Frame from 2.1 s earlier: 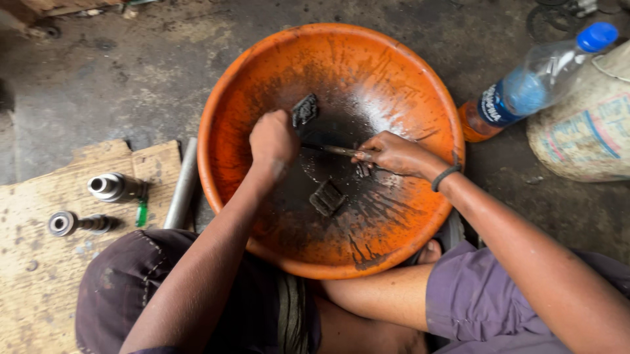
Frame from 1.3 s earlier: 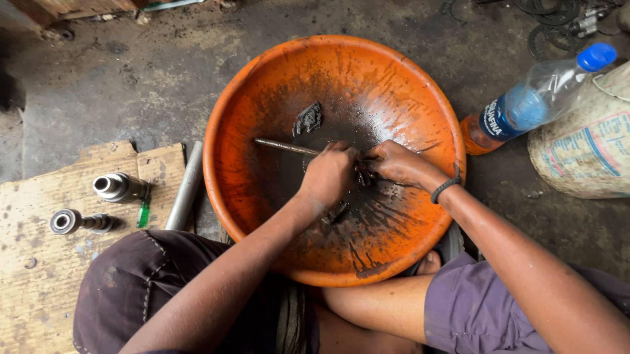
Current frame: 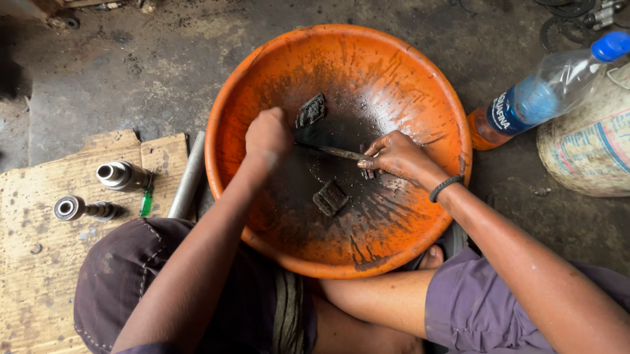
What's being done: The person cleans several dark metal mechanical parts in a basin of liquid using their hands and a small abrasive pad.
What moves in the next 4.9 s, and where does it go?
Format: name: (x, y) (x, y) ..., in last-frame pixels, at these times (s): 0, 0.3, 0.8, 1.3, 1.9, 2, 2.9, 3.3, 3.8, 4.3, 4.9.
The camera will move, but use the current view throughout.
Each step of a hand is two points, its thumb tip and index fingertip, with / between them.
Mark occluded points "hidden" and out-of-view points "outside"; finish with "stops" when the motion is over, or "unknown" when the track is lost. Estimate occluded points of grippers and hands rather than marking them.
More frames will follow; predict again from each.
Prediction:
small dark green abrasive pad: (298, 141) (351, 156) (343, 155) (334, 153) (353, 153) (327, 153) (335, 152) (303, 143) (303, 145) (306, 142) (295, 137)
left hand: (290, 134)/(289, 133) (333, 156)/(337, 146) (325, 154)/(326, 151) (323, 151)/(325, 143) (331, 153)/(341, 142) (313, 144)/(320, 133) (321, 145)/(327, 136) (288, 127)/(284, 122) (288, 127)/(286, 119) (288, 129)/(286, 121) (282, 114)/(279, 115)
right hand: (362, 167)/(368, 158) (364, 167)/(365, 155) (362, 168)/(369, 140) (360, 166)/(366, 147) (361, 162)/(363, 150) (362, 165)/(366, 154) stops

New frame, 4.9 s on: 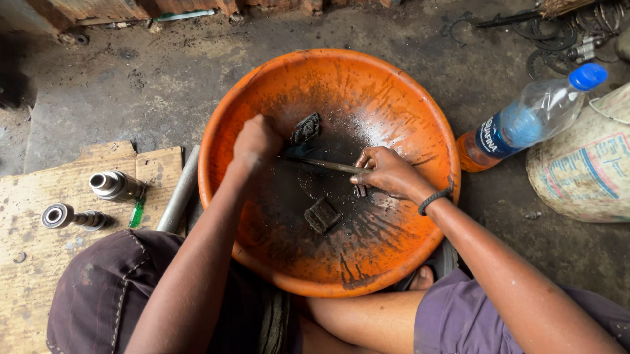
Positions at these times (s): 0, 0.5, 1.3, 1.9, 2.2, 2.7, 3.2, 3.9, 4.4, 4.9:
small dark green abrasive pad: (291, 153) (309, 152) (312, 118) (353, 173) (306, 162) (301, 160) (304, 162) (352, 174) (316, 159) (300, 159)
left hand: (279, 131)/(276, 132) (296, 138)/(298, 137) (305, 124)/(304, 121) (339, 179)/(341, 166) (284, 148)/(282, 136) (278, 143)/(274, 132) (283, 151)/(279, 132) (336, 167)/(344, 152) (299, 148)/(297, 139) (288, 146)/(285, 142)
right hand: (352, 181)/(358, 174) (355, 197)/(360, 180) (343, 190)/(352, 189) (362, 180)/(354, 172) (345, 179)/(351, 180) (344, 180)/(351, 172) (346, 178)/(351, 176) (364, 180)/(357, 170) (351, 178)/(355, 170) (349, 178)/(355, 174)

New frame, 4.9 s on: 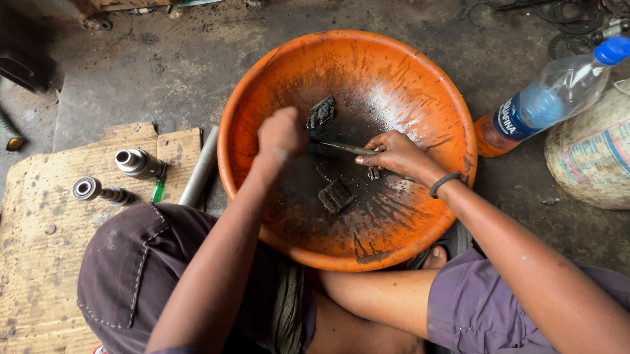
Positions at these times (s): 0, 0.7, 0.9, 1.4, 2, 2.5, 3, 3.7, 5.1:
small dark green abrasive pad: (312, 143) (304, 135) (315, 132) (319, 143) (303, 138) (311, 141) (356, 158) (333, 147) (329, 149)
left hand: (300, 129)/(297, 125) (296, 120)/(294, 119) (300, 124)/(301, 116) (309, 140)/(313, 127) (288, 126)/(290, 119) (301, 138)/(299, 123) (335, 162)/(345, 134) (318, 150)/(328, 127) (314, 147)/(309, 127)
right hand: (360, 163)/(366, 159) (363, 156)/(366, 152) (369, 153)/(374, 145) (367, 161)/(372, 145) (364, 162)/(368, 147) (363, 163)/(367, 149) (364, 158)/(364, 143) (368, 159)/(370, 150) (368, 160)/(373, 155)

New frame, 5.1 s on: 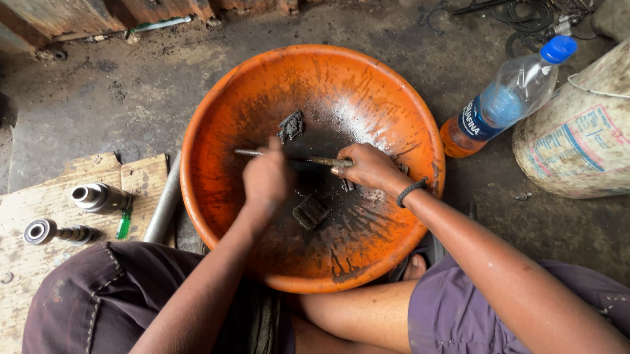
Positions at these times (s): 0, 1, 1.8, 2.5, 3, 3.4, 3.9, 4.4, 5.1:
small dark green abrasive pad: (298, 166) (291, 159) (338, 168) (295, 164) (307, 166) (333, 168) (325, 167) (319, 167) (320, 164)
left hand: (282, 165)/(275, 145) (272, 157)/(263, 134) (317, 176)/(314, 152) (273, 159)/(275, 157) (290, 166)/(287, 150) (307, 177)/(310, 153) (304, 180)/(297, 150) (298, 170)/(293, 155) (301, 166)/(299, 150)
right hand: (338, 173)/(343, 167) (332, 171)/(338, 165) (347, 168)/(341, 154) (336, 173)/(340, 161) (333, 173)/(340, 158) (352, 171)/(341, 158) (348, 165)/(341, 157) (332, 165)/(340, 158) (341, 162)/(342, 151)

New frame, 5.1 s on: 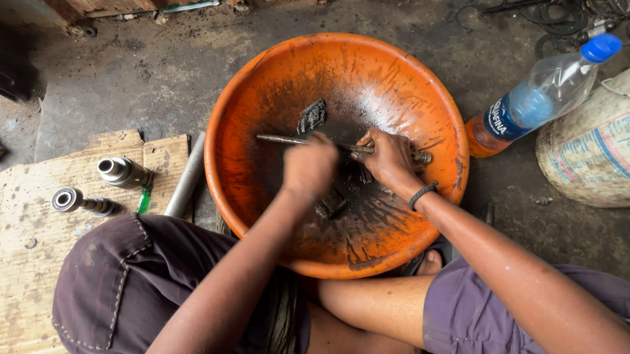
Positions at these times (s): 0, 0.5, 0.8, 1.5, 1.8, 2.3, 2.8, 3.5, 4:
small dark green abrasive pad: (341, 156) (335, 154) (311, 151) (341, 157) (302, 151) (312, 148) (309, 148) (344, 156) (334, 155)
left hand: (322, 158)/(321, 141) (320, 160)/(319, 143) (292, 152)/(294, 149) (318, 158)/(312, 140) (280, 142)/(278, 138) (291, 140)/(289, 126) (288, 138)/(280, 123) (323, 156)/(316, 141) (304, 147)/(293, 130)
right hand: (361, 156)/(364, 145) (363, 151)/(366, 137) (354, 149)/(360, 149) (359, 160)/(348, 145) (342, 152)/(346, 151) (347, 153)/(349, 147) (342, 151)/(343, 152) (355, 156)/(344, 149) (354, 162)/(346, 147)

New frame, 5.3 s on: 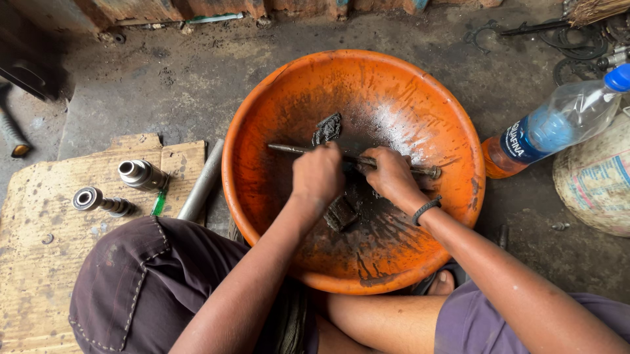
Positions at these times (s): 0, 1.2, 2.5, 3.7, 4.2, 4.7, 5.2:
long dark metal shaft: (354, 159) (340, 164) (346, 165) (339, 166) stops
small dark green abrasive pad: (348, 166) (311, 167) (350, 171) (341, 172) (353, 171) stops
left hand: (329, 162)/(328, 153) (293, 156)/(285, 143) (332, 175)/(333, 150) (324, 167)/(325, 165) (338, 171)/(338, 173) (333, 172)/(331, 167) (338, 178)/(336, 150)
right hand: (375, 178)/(369, 156) (353, 177)/(354, 171) (371, 178)/(358, 162) (358, 177)/(345, 171) (370, 182)/(356, 162) (362, 178)/(349, 167) (364, 177)/(348, 161)

